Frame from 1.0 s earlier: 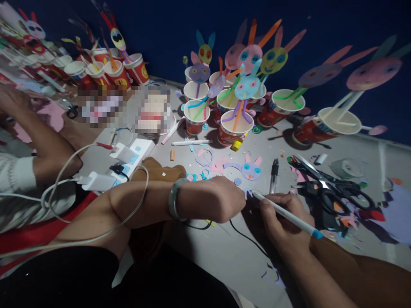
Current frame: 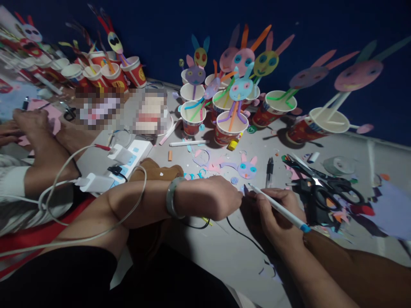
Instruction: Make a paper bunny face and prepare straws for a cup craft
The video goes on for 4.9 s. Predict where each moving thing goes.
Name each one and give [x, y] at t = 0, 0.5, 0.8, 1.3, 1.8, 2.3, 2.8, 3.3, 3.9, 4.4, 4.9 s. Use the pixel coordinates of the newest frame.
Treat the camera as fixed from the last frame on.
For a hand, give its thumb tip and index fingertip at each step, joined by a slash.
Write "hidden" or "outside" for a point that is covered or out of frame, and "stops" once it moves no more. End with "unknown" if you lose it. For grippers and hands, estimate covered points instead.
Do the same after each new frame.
white marker with blue end: [280, 209] [287, 214] [282, 211] [276, 208] [274, 208] [272, 207] [270, 207] hidden outside hidden hidden
left hand: [223, 211]/[231, 204] [223, 210]/[230, 204] [225, 210]/[229, 205] [223, 208]/[228, 206] [224, 210]/[229, 207] [224, 208]/[228, 207] [223, 209]/[228, 208] [223, 211]/[226, 208] [225, 211]/[222, 202] [251, 181]/[249, 170] [269, 182]/[267, 175]
right hand: [258, 194]/[262, 193] [259, 195]/[262, 195] [257, 197]/[261, 200] [257, 195]/[260, 199] [257, 196]/[260, 200] [258, 196]/[260, 198] [256, 195]/[259, 198] [269, 196]/[273, 195] [274, 207]/[263, 199] [290, 243]/[277, 222] outside

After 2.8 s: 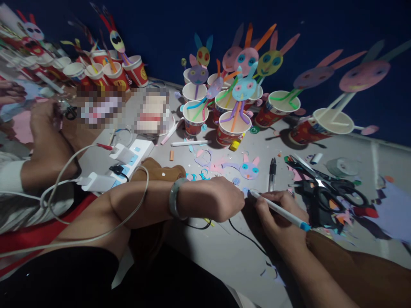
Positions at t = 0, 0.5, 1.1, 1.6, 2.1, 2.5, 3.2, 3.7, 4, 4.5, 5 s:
white marker with blue end: [280, 210] hidden outside hidden hidden hidden hidden hidden hidden hidden hidden
bunch of pale pink straws: hidden hidden hidden hidden outside outside outside [312, 273] [261, 253] [245, 249] [255, 267]
left hand: [225, 209]/[230, 208] [225, 212]/[228, 209] [227, 212]/[224, 202] [253, 182]/[252, 171] [272, 184]/[269, 176] [275, 185]/[272, 179] outside [356, 300]/[321, 272] [337, 281]/[325, 274] [304, 269]/[316, 262] [292, 293]/[319, 304]
right hand: [258, 196]/[262, 199] [272, 197]/[275, 197] [276, 208]/[265, 200] [293, 245]/[279, 223] outside outside [334, 301]/[323, 302] [333, 276]/[319, 269] [321, 263]/[305, 243] [307, 251]/[297, 229] [311, 277]/[298, 257]

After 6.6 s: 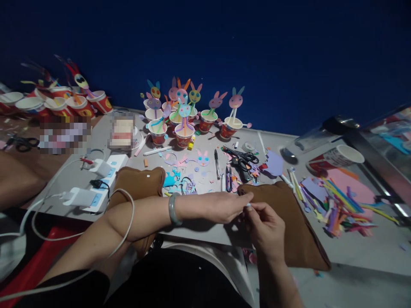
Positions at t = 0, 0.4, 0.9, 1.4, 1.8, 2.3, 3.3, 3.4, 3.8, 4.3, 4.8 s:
bunch of pale pink straws: [226, 194] [227, 189] [215, 182] [209, 168] [217, 174] [217, 177] [219, 175] [219, 175] [219, 176] [210, 172] [214, 165]
left hand: [246, 216]/[257, 203] [249, 182]/[248, 191] [239, 165]/[232, 175] [224, 155]/[222, 160] [233, 164]/[229, 173] [233, 165]/[231, 174] [235, 163]/[221, 171] [234, 163]/[220, 170] [234, 164]/[218, 171] [226, 162]/[221, 162] [223, 157]/[224, 164]
right hand: [245, 203]/[245, 208] [303, 209]/[306, 215] [237, 173]/[227, 158] [221, 151]/[213, 148] [223, 151]/[221, 154] unknown

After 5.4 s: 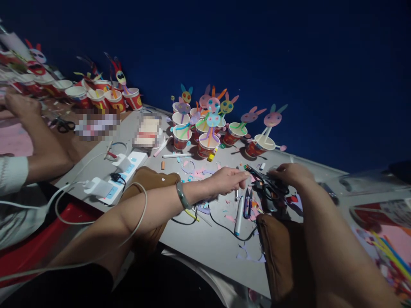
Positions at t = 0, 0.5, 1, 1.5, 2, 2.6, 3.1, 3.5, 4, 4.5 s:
bunch of pale pink straws: [234, 180] [229, 171] [233, 169] [234, 169] [235, 169] [238, 171] [223, 177] [225, 176] [229, 173] [232, 176]
roll of clear tape: [280, 168] [278, 163] [257, 175] [253, 173] [254, 174] [267, 183] hidden hidden hidden hidden
left hand: [251, 172]/[242, 185] [246, 162]/[246, 174] [264, 174]/[254, 170] [252, 171]/[245, 173] [253, 171]/[244, 175] [267, 174]/[249, 178] [252, 166]/[247, 170] [259, 172]/[246, 170] [253, 173]/[243, 175] [240, 173]/[245, 174]
right hand: [268, 169]/[276, 173] [287, 161]/[273, 165] [260, 179]/[258, 183] [251, 181]/[254, 184] [250, 181]/[257, 187] [254, 180]/[268, 178] [252, 178]/[250, 178] [251, 179]/[249, 182] [249, 178]/[251, 180] [258, 176]/[258, 178]

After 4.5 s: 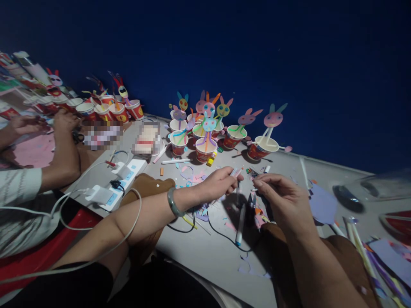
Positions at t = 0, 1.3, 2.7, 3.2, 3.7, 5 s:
bunch of pale pink straws: [228, 181] [238, 187] [237, 188] [234, 194] [230, 195] [224, 189]
roll of clear tape: hidden [257, 189] [260, 190] [260, 190] [260, 191] [245, 180]
left hand: [237, 178]/[242, 179] [247, 186]/[250, 191] [247, 186]/[243, 184] [253, 188]/[245, 186] [256, 179]/[241, 183] [246, 167]/[236, 175]
right hand: [255, 181]/[256, 183] [246, 181]/[251, 187] [244, 183]/[250, 184] [248, 182]/[249, 184] [244, 185]/[248, 180] [266, 195]/[270, 200]

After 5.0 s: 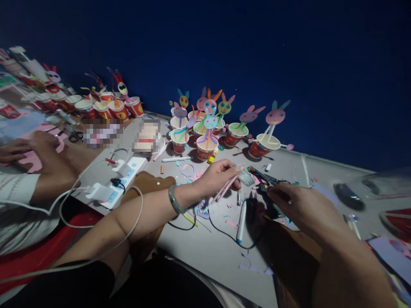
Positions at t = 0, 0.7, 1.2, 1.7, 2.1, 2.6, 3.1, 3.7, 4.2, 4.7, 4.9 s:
bunch of pale pink straws: [225, 187] [224, 186] [223, 191] [229, 196] [229, 198] [231, 201] stops
roll of clear tape: [247, 178] [245, 178] [249, 189] [243, 210] [238, 213] [236, 216] stops
black-handled scissors: [270, 181] [274, 183] [280, 188] [294, 210] [286, 213] [279, 214] [277, 214] [276, 213] [277, 214] [281, 210] [298, 191]
left hand: [248, 165]/[237, 173] [246, 164]/[237, 174] [252, 177]/[241, 181] [258, 208]/[239, 199] [248, 213]/[235, 203] [245, 217]/[234, 207] [244, 217]/[234, 209] [243, 216]/[231, 207] [244, 215]/[231, 207] [240, 212]/[231, 206] [241, 211]/[233, 205]
right hand: [267, 193]/[271, 198] [281, 188]/[289, 193] [284, 193]/[294, 199] [301, 221]/[318, 216] [301, 230]/[314, 220] [290, 228]/[305, 221] [286, 225]/[301, 220] [287, 224]/[302, 220] [283, 225]/[302, 219] [291, 215]/[302, 215] [295, 193]/[305, 200]

